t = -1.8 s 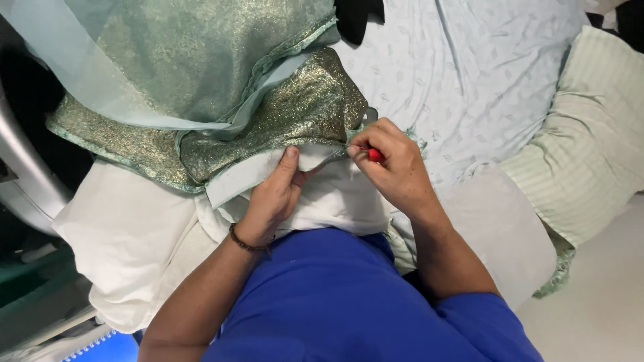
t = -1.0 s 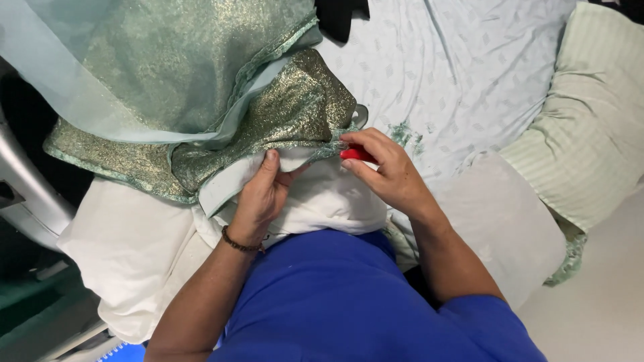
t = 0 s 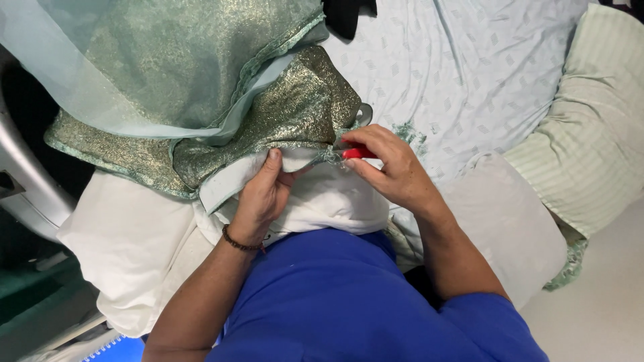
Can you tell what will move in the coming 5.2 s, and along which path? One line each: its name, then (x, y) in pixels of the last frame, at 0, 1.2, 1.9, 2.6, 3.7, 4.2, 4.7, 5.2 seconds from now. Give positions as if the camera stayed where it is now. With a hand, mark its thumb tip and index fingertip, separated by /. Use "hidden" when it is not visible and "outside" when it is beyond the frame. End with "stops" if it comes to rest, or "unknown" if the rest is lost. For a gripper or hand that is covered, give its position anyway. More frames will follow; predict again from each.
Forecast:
red thread snips: (355, 153) (418, 133) (358, 153) (348, 155) (349, 156) (346, 154) (351, 154) (343, 153)
right hand: (345, 160)/(342, 137) (395, 136)/(398, 130) (352, 159)/(343, 136) (343, 162)/(332, 142) (342, 164)/(336, 142) (339, 160)/(334, 141) (342, 162)/(338, 142) (336, 160)/(331, 140)

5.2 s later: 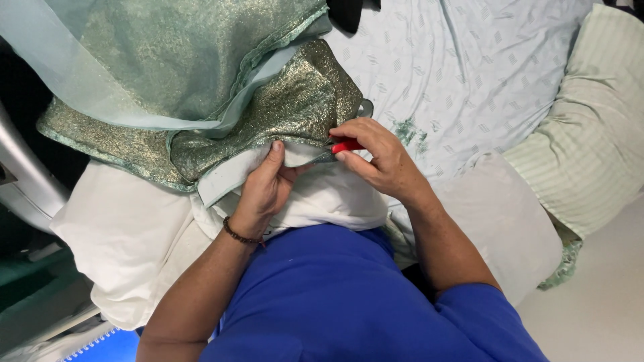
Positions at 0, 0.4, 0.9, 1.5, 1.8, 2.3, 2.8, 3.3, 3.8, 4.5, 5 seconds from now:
shimmery green and gold garment: (219, 94) (221, 94) (218, 92) (211, 94) (220, 92) (222, 91) (218, 91) (218, 96) (199, 108) (201, 112) (203, 107)
red thread snips: (345, 146) (343, 145) (359, 145) (342, 172) (426, 137) (400, 142) (379, 139) (420, 125) (310, 171) (287, 181) (288, 168)
left hand: (279, 139)/(296, 130) (283, 140)/(297, 129) (277, 139)/(293, 128) (254, 125)/(271, 121) (253, 125)/(272, 119) (253, 133)/(269, 126) (253, 127)/(271, 119) (262, 142)/(274, 135) (240, 170)/(251, 162) (233, 179)/(240, 175) (212, 174)/(228, 163)
right hand: (338, 152)/(334, 132) (336, 150)/(330, 134) (347, 155)/(343, 132) (330, 172)/(332, 169) (396, 138)/(396, 133) (379, 137)/(375, 132) (352, 126)/(349, 125) (400, 124)/(402, 120) (283, 154)/(280, 151) (263, 167)/(250, 168) (259, 165)/(251, 163)

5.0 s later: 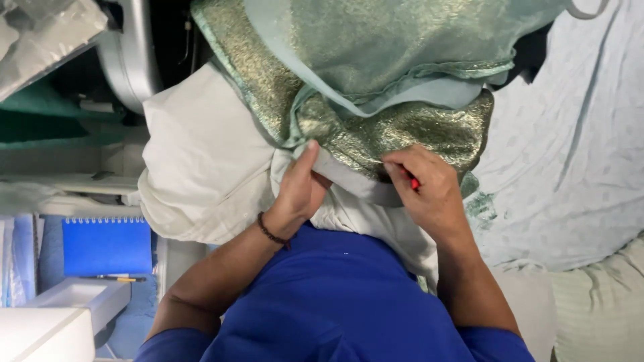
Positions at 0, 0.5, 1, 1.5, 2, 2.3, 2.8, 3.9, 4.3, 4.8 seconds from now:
shimmery green and gold garment: (357, 83) (359, 82) (361, 80) (343, 77) (356, 69) (367, 68) (356, 69) (365, 66) (358, 64) (364, 68)
red thread snips: (414, 183) (425, 186) (429, 169) (372, 150) (388, 149) (396, 143) (407, 172) (368, 172) (381, 171) (397, 159)
left hand: (315, 142)/(329, 140) (301, 130)/(316, 127) (309, 136)/(313, 137) (342, 151)/(338, 145) (331, 141)/(327, 127) (339, 143)/(339, 129) (331, 145)/(329, 134) (349, 145)/(347, 152) (345, 146)/(339, 132) (368, 140)/(354, 117)
right hand: (384, 164)/(381, 159) (400, 167)/(397, 168) (408, 162)/(408, 157) (343, 140)/(344, 137) (360, 133)/(356, 134) (369, 126)/(363, 126) (371, 168)/(400, 113) (359, 143)/(355, 135) (359, 147)/(356, 134) (372, 149)/(375, 130)

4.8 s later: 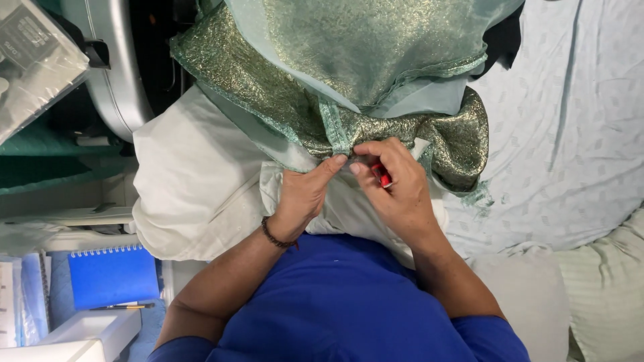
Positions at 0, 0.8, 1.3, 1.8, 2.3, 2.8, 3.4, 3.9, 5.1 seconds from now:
red thread snips: (380, 174) (378, 167) (375, 169) (375, 168) (375, 169) (374, 168) (371, 168) (368, 167) (374, 170)
left hand: (352, 154)/(337, 134) (348, 158)/(337, 141) (344, 162)/(336, 148) (347, 157)/(340, 144) (348, 154)/(339, 140) (350, 158)/(341, 141) (353, 155)/(342, 138) (346, 162)/(335, 144) (348, 161)/(339, 145)
right hand: (355, 166)/(357, 148) (362, 166)/(358, 154) (358, 169)/(359, 157) (358, 169)/(359, 155) (359, 171)/(360, 158) (359, 169)/(360, 155) (358, 166)/(357, 157) stops

